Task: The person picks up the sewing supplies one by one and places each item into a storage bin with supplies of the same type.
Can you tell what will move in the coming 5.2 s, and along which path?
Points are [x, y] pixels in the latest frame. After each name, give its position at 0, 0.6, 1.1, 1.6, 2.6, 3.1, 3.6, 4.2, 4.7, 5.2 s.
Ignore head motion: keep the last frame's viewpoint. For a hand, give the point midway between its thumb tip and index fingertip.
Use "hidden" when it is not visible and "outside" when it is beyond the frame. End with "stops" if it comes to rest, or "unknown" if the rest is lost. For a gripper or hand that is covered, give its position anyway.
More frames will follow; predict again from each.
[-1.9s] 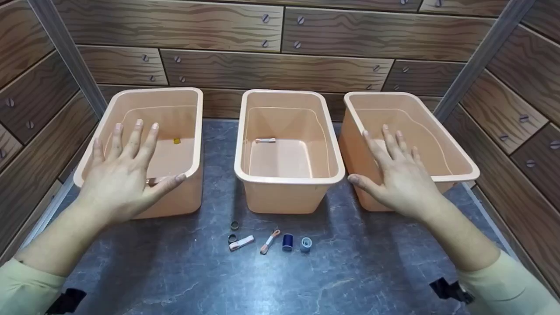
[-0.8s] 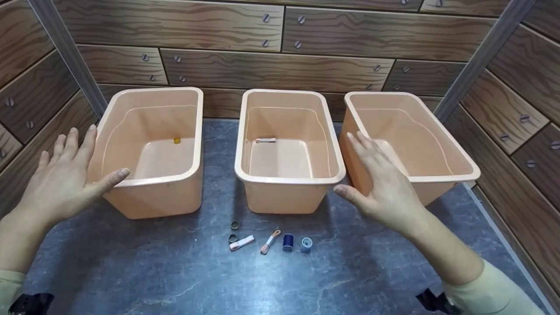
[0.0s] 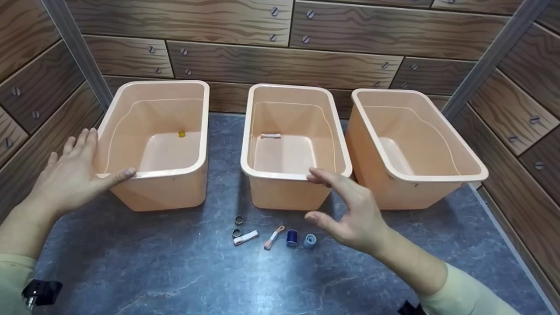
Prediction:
right hand: [316, 195] [282, 212] [269, 219] [264, 219] [248, 229] [248, 231] [246, 233] stops

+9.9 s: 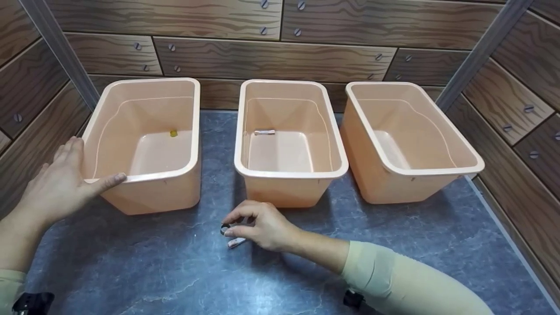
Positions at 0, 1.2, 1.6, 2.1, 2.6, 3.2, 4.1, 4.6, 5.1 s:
dark metal thimble ring: [225, 229] [199, 186] [190, 156] [174, 131] [165, 111] [153, 113] [144, 126] [150, 127] [150, 128]
right hand: [234, 232] [210, 190] [202, 162] [186, 138] [175, 119] [164, 120] [155, 133] [159, 133] [160, 134]

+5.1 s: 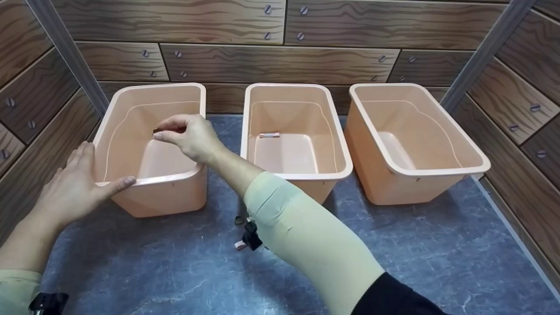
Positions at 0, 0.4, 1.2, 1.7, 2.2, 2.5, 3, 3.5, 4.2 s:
right hand: [168, 138] [168, 139] [169, 139] [171, 137] [171, 134] [171, 131] [170, 117] [175, 116] [192, 120]

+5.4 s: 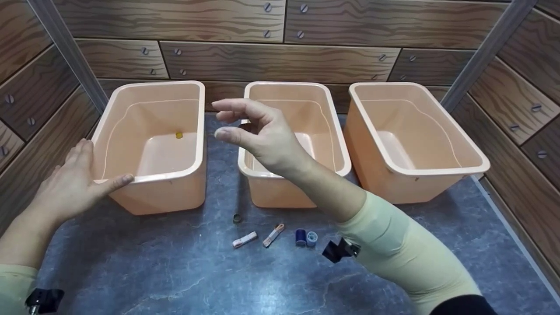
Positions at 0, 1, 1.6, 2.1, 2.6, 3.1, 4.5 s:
right hand: [227, 125] [236, 164] [238, 202] [239, 215] [240, 220] [242, 221] [243, 224]

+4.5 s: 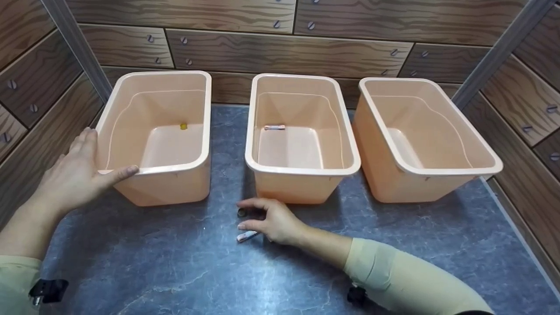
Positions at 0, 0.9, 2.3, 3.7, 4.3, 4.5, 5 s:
dark metal thimble ring: [242, 213] [241, 219] [240, 225] stops

